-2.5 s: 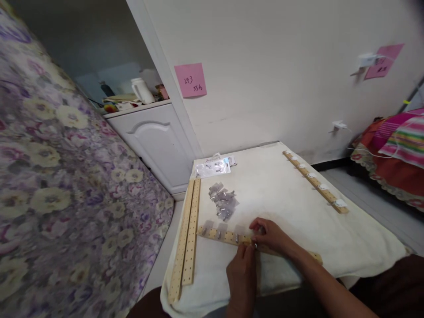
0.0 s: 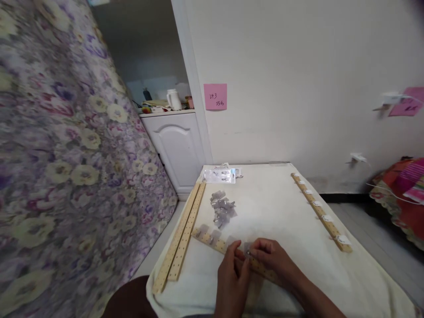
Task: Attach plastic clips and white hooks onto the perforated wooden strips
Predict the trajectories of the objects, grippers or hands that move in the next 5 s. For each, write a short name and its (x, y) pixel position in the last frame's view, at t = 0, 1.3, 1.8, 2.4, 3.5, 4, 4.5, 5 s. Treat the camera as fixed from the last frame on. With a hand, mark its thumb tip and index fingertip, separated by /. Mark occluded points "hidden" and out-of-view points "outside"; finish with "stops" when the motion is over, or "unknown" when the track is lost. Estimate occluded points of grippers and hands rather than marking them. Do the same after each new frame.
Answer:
perforated wooden strip with clear clips: (240, 257) (240, 257) (245, 261) (247, 260) (248, 259) (249, 259) (252, 259) (260, 260)
clear plastic hook clip: (248, 252) (269, 268) (267, 267) (267, 266) (267, 266) (267, 267) (266, 265) (268, 263)
left hand: (248, 259)/(242, 244) (263, 293)/(271, 293) (261, 288)/(267, 282) (263, 283)/(269, 273) (266, 277)/(269, 280) (265, 277)/(268, 282) (263, 278)/(268, 281) (221, 227)/(222, 230)
right hand: (250, 250)/(254, 256) (272, 258)/(269, 258) (268, 256)/(263, 256) (270, 255)/(263, 255) (269, 264)/(263, 254) (269, 266)/(263, 254) (268, 262)/(264, 252) (272, 249)/(270, 248)

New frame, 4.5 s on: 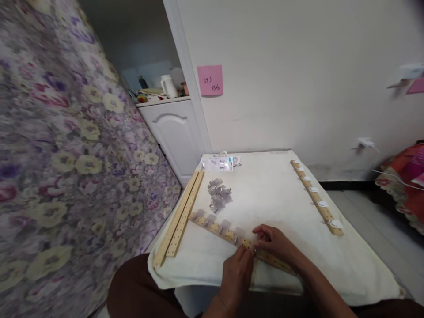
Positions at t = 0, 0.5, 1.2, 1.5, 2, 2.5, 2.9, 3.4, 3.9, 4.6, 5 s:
clear plastic hook clip: hidden hidden hidden (241, 214) (265, 228) (279, 236) (279, 257) stops
clear plastic hook clip: hidden hidden hidden (243, 212) (260, 223) (270, 226) stops
left hand: (251, 257)/(256, 261) (213, 213)/(214, 215) (219, 205)/(218, 209) (236, 211)/(236, 216) (259, 230)/(262, 234) (257, 244)/(262, 243) (272, 281)/(278, 281) (268, 281)/(275, 268) (269, 284)/(278, 264) (268, 281)/(278, 263) (270, 279)/(278, 262)
right hand: (257, 244)/(254, 235) (262, 233)/(261, 232) (262, 232)/(261, 230) (264, 227)/(262, 224) (270, 221)/(269, 221) (282, 228)/(280, 227) (280, 249)/(278, 247) (279, 245)/(275, 245) (279, 245)/(275, 244) (279, 245)/(276, 244) (277, 251)/(275, 244)

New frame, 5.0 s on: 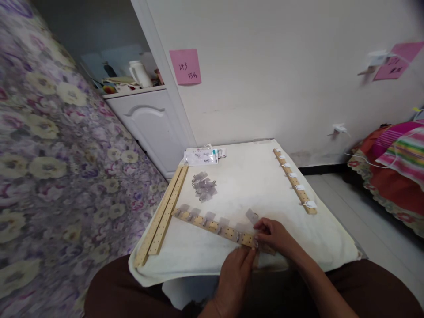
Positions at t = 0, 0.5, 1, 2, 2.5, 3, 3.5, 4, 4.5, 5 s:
clear plastic hook clip: (252, 216) (252, 216) (252, 217) (242, 212) stops
left hand: (250, 265)/(257, 248) (250, 264)/(257, 250) (247, 266)/(256, 252) (249, 259)/(254, 250) (251, 253)/(256, 251) (252, 252)/(257, 251) stops
right hand: (257, 238)/(256, 231) (257, 239)/(256, 232) (261, 222)/(264, 224) (254, 233)/(252, 228) (260, 234)/(261, 235) (263, 234)/(263, 235) (260, 237)/(261, 234) (259, 239)/(262, 234) (259, 241)/(261, 234) (259, 240)/(259, 231)

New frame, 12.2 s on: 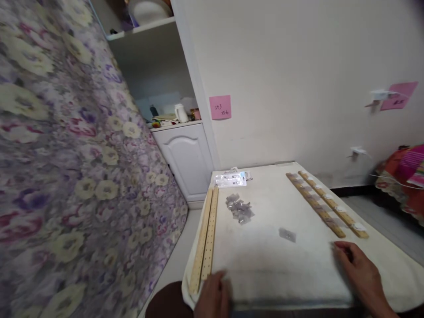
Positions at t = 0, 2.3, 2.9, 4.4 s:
bare perforated wooden strip: (211, 231) (325, 270) (290, 258) (279, 253)
left hand: (225, 284)/(226, 276) (256, 304)/(256, 281) (233, 274)/(235, 262) (222, 264)/(223, 252)
right hand: (337, 247)/(337, 246) (371, 236)/(348, 229) (356, 254)/(360, 256) (293, 235)/(293, 238)

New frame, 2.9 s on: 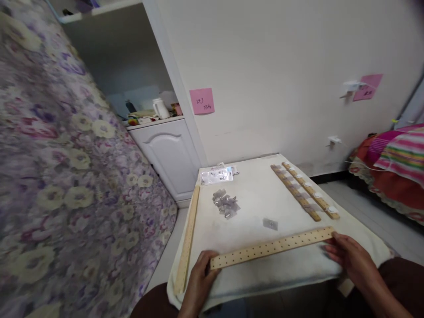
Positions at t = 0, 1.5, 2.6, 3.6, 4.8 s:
bare perforated wooden strip: (273, 247) (262, 245) (270, 246) (269, 248) (267, 248)
clear plastic hook clip: (270, 223) (266, 220) (244, 270) (216, 255) (216, 255)
left hand: (218, 270)/(220, 259) (209, 262)/(209, 250) (241, 265)/(244, 284) (212, 266)/(212, 261) (212, 265)/(215, 262)
right hand: (330, 237)/(334, 238) (275, 226)/(275, 228) (246, 260)/(243, 259) (217, 245)/(216, 245) (222, 246)/(219, 245)

